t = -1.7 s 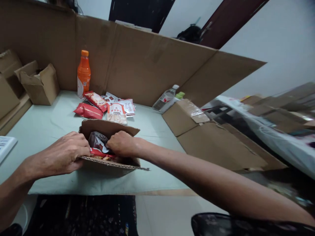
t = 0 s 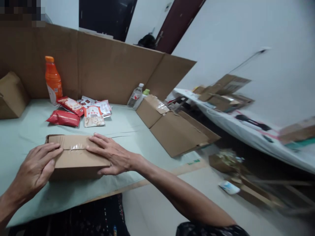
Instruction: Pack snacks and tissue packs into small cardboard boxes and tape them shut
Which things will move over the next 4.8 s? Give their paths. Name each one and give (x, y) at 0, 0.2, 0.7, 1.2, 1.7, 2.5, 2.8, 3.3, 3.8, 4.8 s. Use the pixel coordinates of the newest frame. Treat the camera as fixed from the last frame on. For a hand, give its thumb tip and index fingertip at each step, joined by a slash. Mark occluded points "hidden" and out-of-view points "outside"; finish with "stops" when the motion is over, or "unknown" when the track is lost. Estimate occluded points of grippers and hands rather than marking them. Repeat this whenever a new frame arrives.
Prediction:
small cardboard box: (78, 157) (80, 155) (142, 120) (143, 112) (141, 114) stops
small cardboard box: (12, 96) (12, 96) (12, 96) (12, 96) (12, 96) (3, 119) (62, 160) (78, 163) (78, 163) (86, 165)
left hand: (52, 161)/(63, 151) (58, 159)/(68, 148) (89, 153)/(92, 145) (92, 158)/(93, 149) (63, 140)/(63, 131) outside (22, 175)/(26, 178) (45, 195)/(44, 190) (31, 188)/(46, 188) (37, 185)/(49, 182)
right hand: (98, 176)/(85, 147) (103, 172)/(89, 150) (146, 126)/(149, 118) (141, 120)/(146, 114) (86, 163)/(80, 156) (85, 163)/(79, 156) (100, 138)/(94, 130) (102, 169)/(99, 169) (114, 173)/(107, 161) (116, 127)/(114, 129)

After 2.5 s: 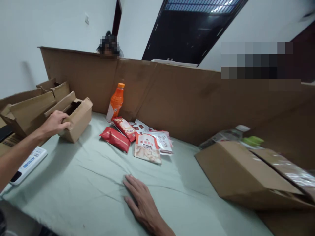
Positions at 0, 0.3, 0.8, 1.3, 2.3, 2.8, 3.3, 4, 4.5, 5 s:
small cardboard box: (74, 118) (109, 183) (130, 202) (127, 201) (133, 205) (133, 203) (134, 200) (141, 202) (137, 202) (138, 204)
orange and white snack packet: (148, 148) (148, 148) (148, 148) (148, 148) (148, 148) (145, 149) (185, 194) (150, 213) (129, 212) (144, 224)
left hand: (71, 126)/(67, 125) (82, 185)/(83, 189) (96, 228)/(97, 221) (83, 202)/(94, 213) (87, 202)/(98, 208) unknown
right hand: (125, 195)/(120, 181) (162, 180)/(152, 164) outside outside/(181, 235) (192, 176)/(185, 176) (152, 156)/(153, 155) (189, 197)/(190, 195) (190, 228)/outside outside/(140, 226) (163, 138)/(165, 138)

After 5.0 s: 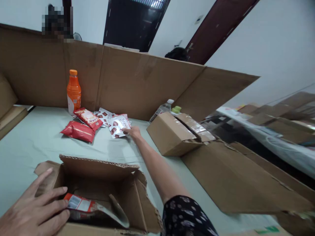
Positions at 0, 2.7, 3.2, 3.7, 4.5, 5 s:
small cardboard box: (98, 197) hidden (107, 210) (103, 209) (98, 198) (93, 193)
white packet with brown squares: (119, 127) (97, 203) (97, 203) (97, 203) hidden hidden
pink snack packet: hidden (121, 122) (135, 131) (89, 199) (98, 199) hidden
right hand: (121, 125)/(124, 125) (123, 121)/(126, 120) (140, 134)/(147, 132) (113, 202)/(102, 205) (143, 199)/(125, 191) outside/(108, 182)

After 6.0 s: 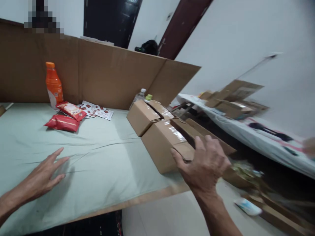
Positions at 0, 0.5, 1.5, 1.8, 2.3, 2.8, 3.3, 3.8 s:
small cardboard box: hidden hidden outside (36, 195) (44, 196) (56, 186) (43, 187) (63, 171)
left hand: (64, 171)/(69, 158) (59, 158)/(61, 151) outside (1, 201)/(17, 204) (3, 208)/(19, 211) (16, 203)/(26, 199) (11, 204)/(26, 200) (13, 219)/(31, 202)
right hand: (169, 148)/(187, 136) (72, 142)/(68, 137) (85, 151)/(84, 145) (104, 154)/(97, 136) (84, 164)/(79, 164) (59, 187)/(55, 191) (107, 180)/(103, 174) (68, 134)/(64, 125)

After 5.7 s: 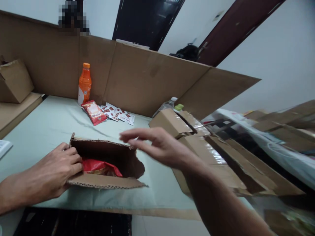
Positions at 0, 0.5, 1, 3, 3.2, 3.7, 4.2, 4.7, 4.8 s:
small cardboard box: (106, 164) (105, 164) (105, 163) (111, 169) (106, 164) (108, 167) (107, 165) (103, 163) (100, 163)
white packet with brown squares: (112, 113) (111, 111) (135, 136) (103, 158) (103, 158) (103, 158) hidden hidden hidden
white packet with brown squares: (125, 117) (125, 117) (125, 117) (129, 127) (128, 126) (131, 123) (107, 162) (94, 155) (94, 155)
right hand: (125, 140)/(115, 138) (109, 119)/(111, 115) (145, 143)/(141, 144) (137, 128)/(133, 127) (140, 134)/(134, 127) (133, 125)/(131, 124) (133, 162)/(125, 171) (117, 150)/(109, 147) (134, 150)/(125, 150)

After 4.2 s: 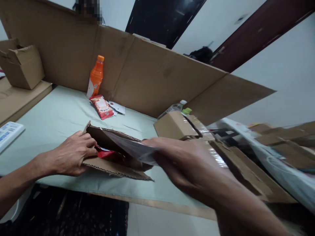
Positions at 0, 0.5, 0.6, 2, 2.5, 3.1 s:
small cardboard box: (117, 154) (115, 152) (113, 151) (114, 146) (113, 149) (136, 137)
white packet with brown squares: (130, 146) (106, 143) (106, 143) hidden hidden hidden
left hand: (90, 163)/(101, 160) (82, 158)/(96, 148) (80, 155)/(92, 139) (89, 143)/(94, 133) (88, 143)/(97, 131) (89, 138)/(93, 126)
right hand: (149, 151)/(140, 159) (129, 141)/(120, 139) (146, 143)/(137, 142) (145, 139)/(132, 129) (129, 167)/(124, 148) (144, 148)/(146, 137)

